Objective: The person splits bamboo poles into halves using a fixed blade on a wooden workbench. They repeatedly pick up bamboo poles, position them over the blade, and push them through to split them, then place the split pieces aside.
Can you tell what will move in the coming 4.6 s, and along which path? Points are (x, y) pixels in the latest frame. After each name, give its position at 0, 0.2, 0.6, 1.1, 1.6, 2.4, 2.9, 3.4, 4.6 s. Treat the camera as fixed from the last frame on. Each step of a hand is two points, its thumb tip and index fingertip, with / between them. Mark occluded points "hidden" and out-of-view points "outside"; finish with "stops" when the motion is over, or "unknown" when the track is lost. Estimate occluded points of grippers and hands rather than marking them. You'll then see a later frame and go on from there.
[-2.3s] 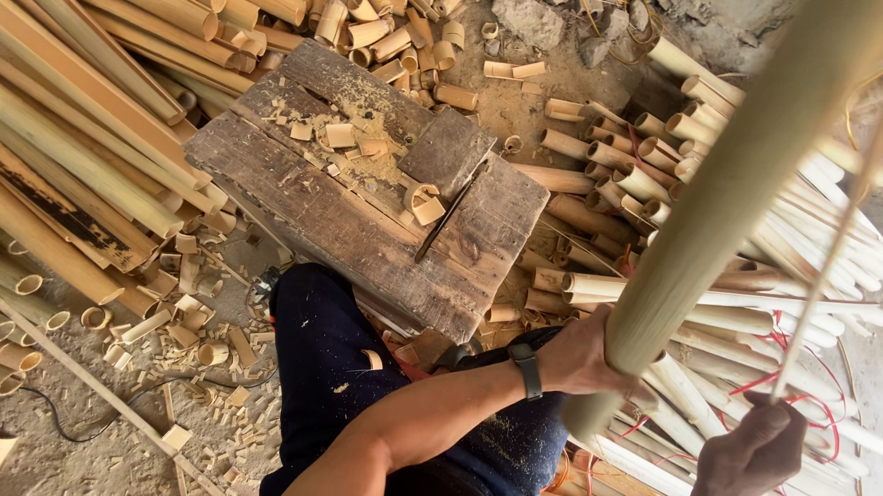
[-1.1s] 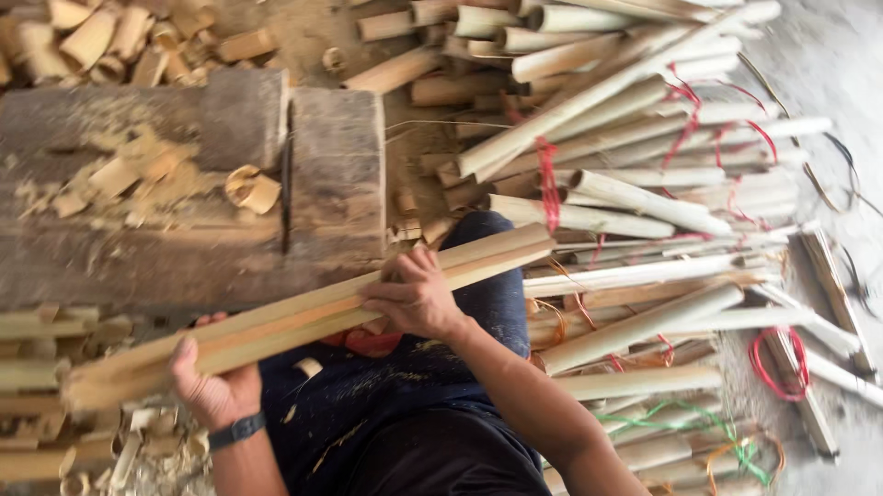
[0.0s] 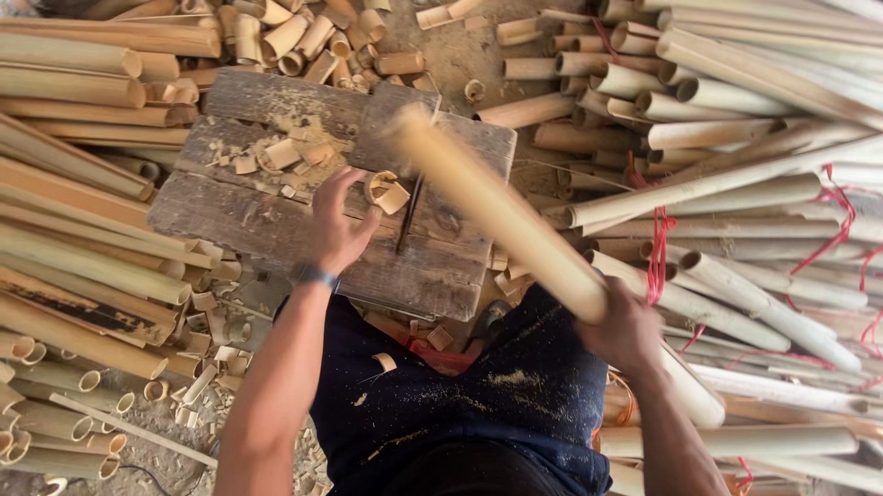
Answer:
long split bamboo pole: (552, 262) (600, 252) (589, 274) (556, 280) (579, 300) (572, 269) (580, 266) (581, 263) (588, 247)
broken curled bamboo offcut: (389, 194) (394, 201) (383, 213) (392, 218) hidden hidden hidden hidden hidden
left hand: (376, 205)/(361, 168) (380, 189)/(401, 172) (346, 235)/(363, 243) (388, 214)/(391, 194) (248, 334)/(243, 316) (493, 264)/(500, 225) (491, 241)/(499, 219) (503, 264)/(505, 225) (494, 219)/(494, 206)
right hand: (583, 315)/(602, 279) (611, 332)/(637, 305) (603, 349)/(623, 321) (575, 330)/(589, 294) (592, 343)/(603, 301) (591, 297)/(589, 259) (594, 293)/(598, 255) (609, 270)/(636, 277) (612, 273)/(636, 255)

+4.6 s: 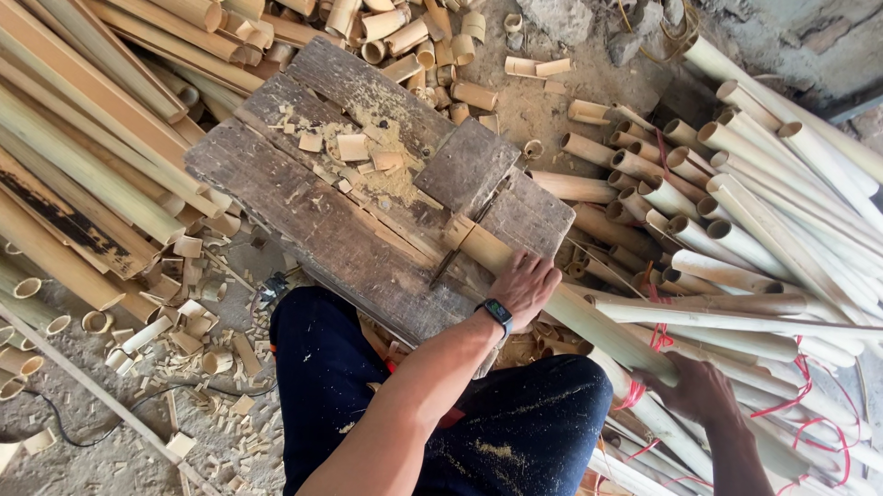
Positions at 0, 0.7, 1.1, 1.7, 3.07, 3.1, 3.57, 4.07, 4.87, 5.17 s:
long split bamboo pole: (621, 344) (623, 342) (624, 355) (584, 396) (419, 440) (419, 443) (430, 442) (419, 431) (311, 390) (209, 379)
thin bamboo measuring stick: hidden hidden hidden hidden (422, 407) (422, 410) hidden hidden (437, 386) (500, 332)
short bamboo end ring: hidden (457, 229) (457, 229) (428, 287) hidden hidden hidden hidden hidden hidden
left hand: (539, 283)/(545, 271) (531, 305)/(546, 273) (526, 318)/(540, 270) (421, 300)/(435, 265) (405, 391)/(423, 362) (407, 392)/(423, 362) (406, 418)/(431, 366) (414, 407)/(436, 379) (363, 415)/(372, 388) (260, 342)/(264, 336)
right hand: (634, 378)/(657, 366) (632, 366)/(660, 377) (628, 358)/(648, 375) (613, 443)/(634, 415) (506, 480)/(497, 470) (500, 481)/(491, 474) (489, 472)/(486, 468) (504, 487)/(505, 473) (455, 465)/(462, 422) (486, 415)/(498, 390)

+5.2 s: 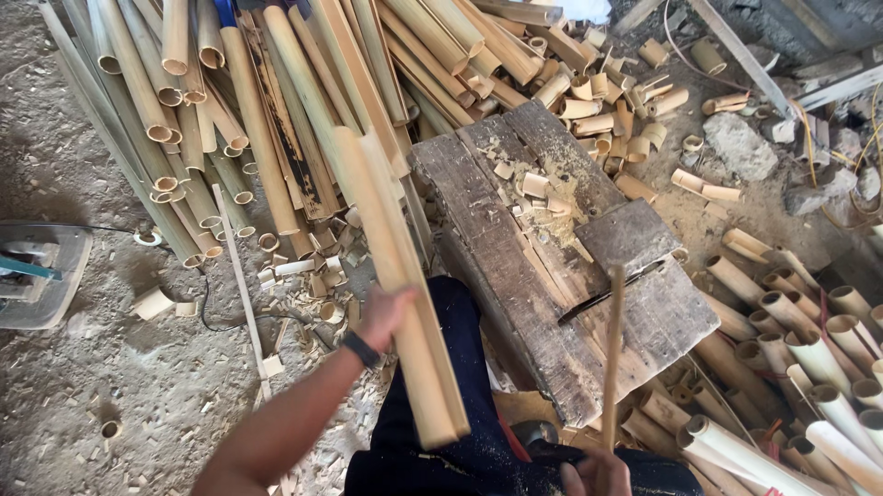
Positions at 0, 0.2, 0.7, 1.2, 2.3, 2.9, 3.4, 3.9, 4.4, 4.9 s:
long split bamboo pole: (400, 287) (332, 159) (319, 147) stops
thin bamboo measuring stick: (610, 386) (646, 423) outside outside hidden outside (642, 446) (629, 429) (636, 459) (685, 461)
long greenish split bamboo pole: hidden hidden hidden outside outside outside (690, 495) (701, 495) outside (710, 473)
left hand: (415, 289)/(414, 289) (338, 166)/(286, 165) (544, 306)/(543, 289) outside outside (647, 316)/(637, 311) (518, 266)/(547, 268) (527, 256)/(548, 266) (597, 359)/(587, 308) (611, 413)/(642, 394)

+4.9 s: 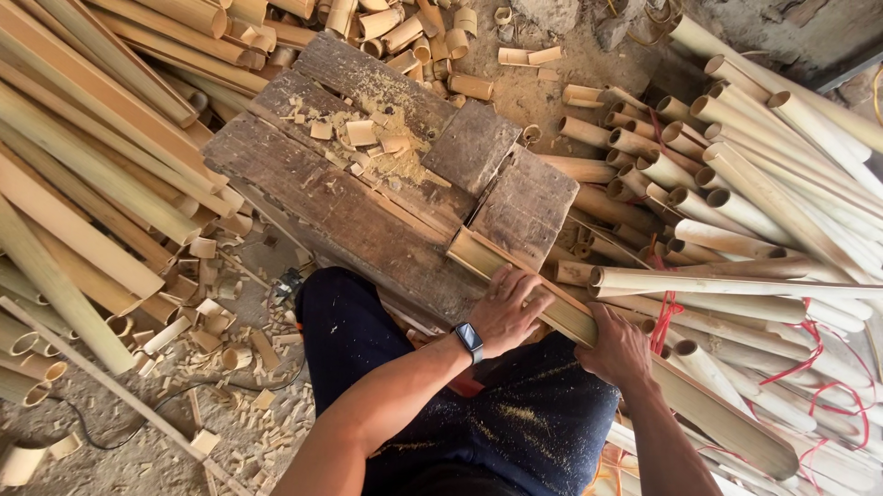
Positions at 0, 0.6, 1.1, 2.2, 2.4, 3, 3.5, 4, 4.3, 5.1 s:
thin bamboo measuring stick: (607, 327) (614, 302) hidden hidden hidden hidden hidden hidden hidden (870, 329)
long greenish split bamboo pole: (618, 351) (618, 301) (627, 299) (641, 316) (645, 313) (643, 313) (641, 315) (639, 319) (653, 327) (820, 254)
left hand: (536, 321)/(551, 293) (536, 273)/(552, 262) (540, 271)/(555, 244) (558, 303)/(566, 257) (557, 313)/(561, 255) (549, 286)/(559, 249) (548, 263)/(556, 242) (541, 289)/(554, 247) (549, 287)/(552, 240) (701, 441)/(675, 365)
right hand: (582, 351)/(591, 307) (589, 326)/(599, 294) (673, 370)/(702, 342) (685, 378)/(711, 343) (683, 376)/(710, 337) (686, 370)/(703, 341) (675, 371)/(699, 341) (672, 377)/(692, 349) (684, 376)/(688, 357) (706, 403)/(722, 376)

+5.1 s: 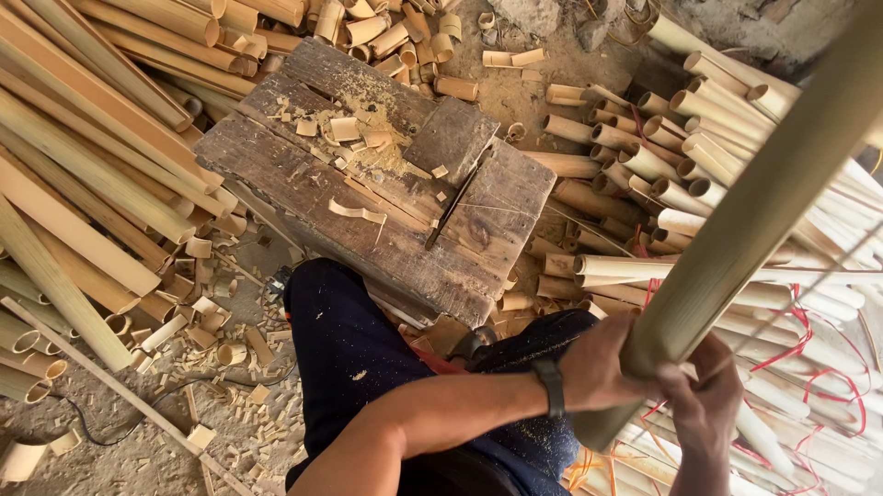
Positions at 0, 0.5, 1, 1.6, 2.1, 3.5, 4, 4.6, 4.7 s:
thin bamboo measuring stick: (807, 289) (585, 309) (521, 322) (504, 310) (501, 314) (605, 295) hidden hidden hidden
long greenish split bamboo pole: (738, 207) (516, 347) (524, 330) (503, 314) (502, 317) (591, 295) (596, 285) (607, 285) (607, 287)
left hand: (659, 400)/(637, 335) (408, 284)/(416, 249) (421, 274)/(421, 260) (383, 251)/(390, 250) (383, 247)/(392, 247) (521, 266)/(535, 242) (524, 281)/(537, 242) (525, 254)/(532, 233) (522, 250)/(533, 231)
right hand: (665, 367)/(683, 345) (602, 350)/(601, 322) (560, 350)/(555, 333) (525, 333)/(532, 320) (503, 351)/(528, 316) (603, 340)/(615, 302) (626, 345)/(652, 313) (633, 335)/(656, 302) (636, 337)/(654, 309)

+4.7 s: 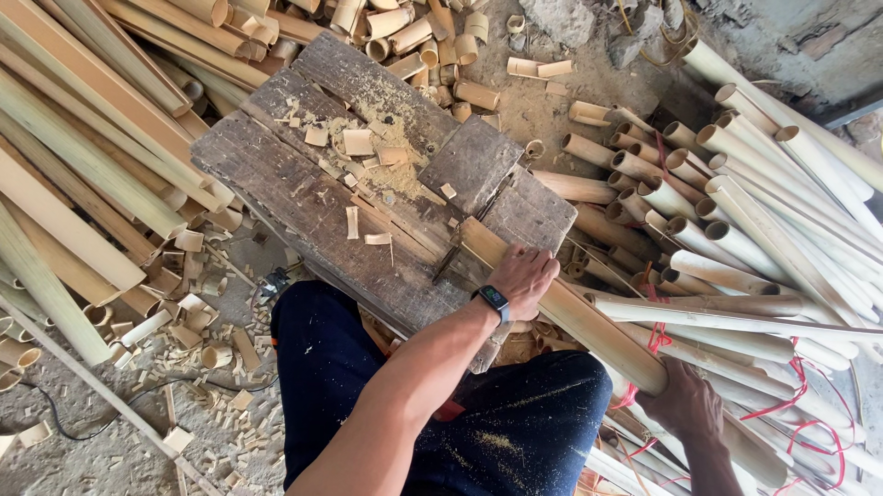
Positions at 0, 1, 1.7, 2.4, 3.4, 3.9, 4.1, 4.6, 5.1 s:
thin bamboo measuring stick: hidden hidden hidden hidden hidden hidden hidden (600, 422) outside
long greenish split bamboo pole: (621, 350) (618, 348) (614, 345) (618, 374) (233, 235) (1, 210) (1, 210) (1, 210) hidden
left hand: (530, 288)/(543, 268) (521, 310)/(540, 278) (525, 311)/(534, 275) (515, 328)/(531, 302) (268, 423)/(250, 399) (213, 254)/(166, 230) (341, 281)/(321, 247) (427, 233)/(421, 228) (392, 141)/(385, 115)
right hand: (640, 392)/(661, 363) (631, 399)/(649, 379) (634, 395)/(641, 371) (632, 400)/(632, 376) unknown

